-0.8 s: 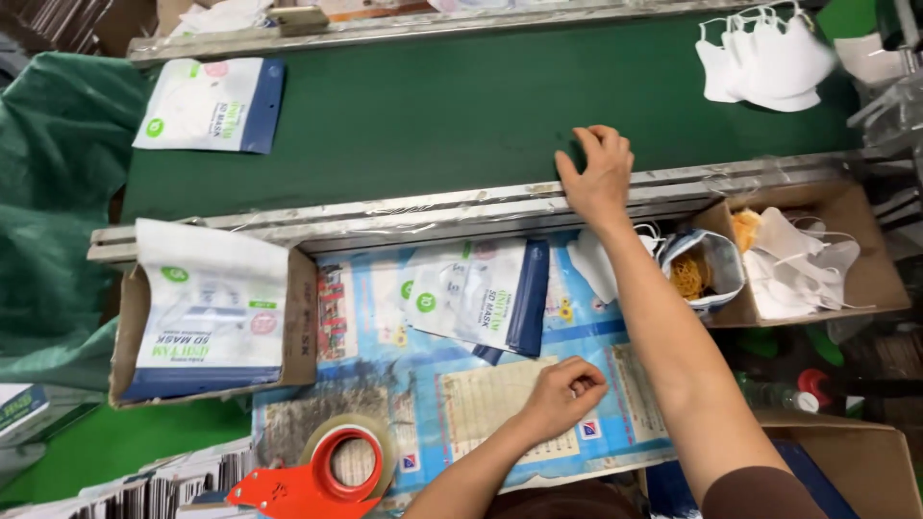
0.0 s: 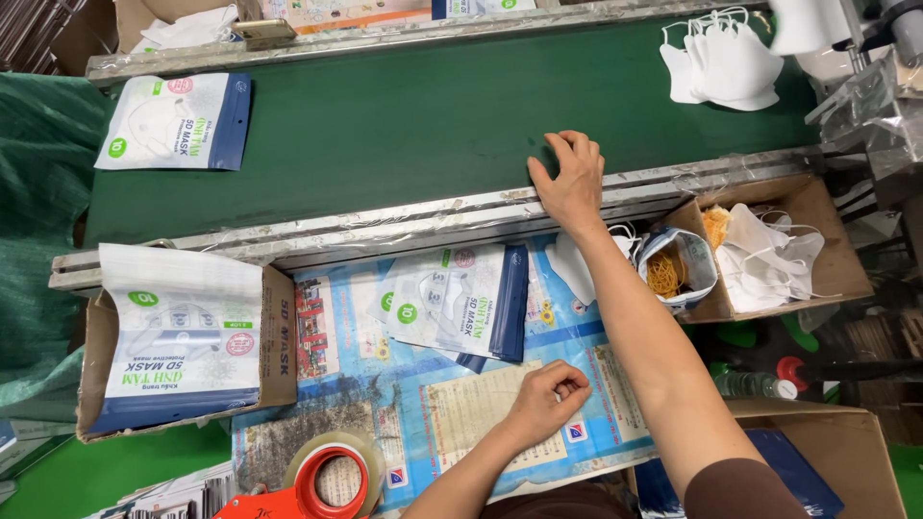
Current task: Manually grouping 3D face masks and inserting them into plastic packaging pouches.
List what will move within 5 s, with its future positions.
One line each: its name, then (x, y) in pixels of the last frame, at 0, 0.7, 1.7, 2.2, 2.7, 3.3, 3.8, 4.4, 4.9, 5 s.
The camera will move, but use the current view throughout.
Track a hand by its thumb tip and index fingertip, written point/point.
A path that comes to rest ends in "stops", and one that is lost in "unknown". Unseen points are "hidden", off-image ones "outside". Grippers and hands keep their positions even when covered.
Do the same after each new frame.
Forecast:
stack of white face masks: (724, 66) (724, 66) (600, 192) (542, 390) (546, 385) (581, 465) (577, 412) (600, 310) (582, 309) (580, 325)
white and blue plastic mask pouch: (459, 301) (459, 301) (459, 301) (459, 301) (459, 301) (459, 301) (459, 301) (466, 295) (520, 300) (522, 286)
left hand: (586, 392)/(583, 390) (588, 392)/(584, 391) (572, 386)/(556, 345) (527, 407)/(514, 369) (526, 450)/(518, 406) (558, 466)/(568, 433) (536, 392)/(542, 370) (513, 308)/(509, 302) (529, 327)/(521, 327) (524, 322)/(517, 327)
right hand: (532, 163)/(547, 137) (528, 167)/(539, 134) (622, 211)/(615, 179) (553, 425)/(542, 359) (563, 428)/(560, 389) (560, 441)/(545, 385) (564, 396)/(548, 355) (568, 334)/(561, 314) (550, 342)/(542, 327) (547, 352)/(542, 339)

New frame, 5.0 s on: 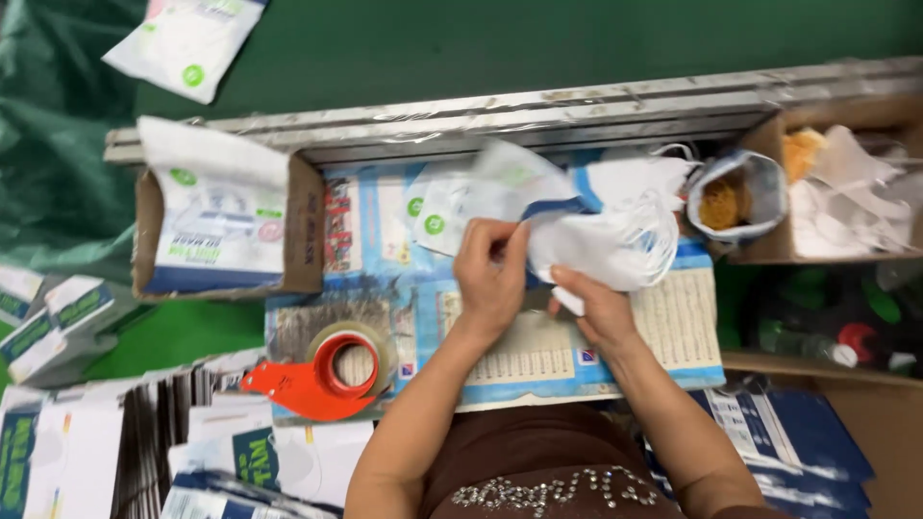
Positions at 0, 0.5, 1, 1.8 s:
stack of white face masks: (598, 251) (642, 327) hidden hidden
white and blue plastic mask pouch: (522, 195) (522, 230) (544, 305) (570, 342)
left hand: (528, 236)/(520, 241) (564, 300)/(545, 274) (605, 361)/(590, 320) (583, 329)/(578, 317)
right hand: (559, 274)/(556, 262) (569, 310)/(575, 283) (565, 331)/(562, 310) (602, 332)/(602, 321)

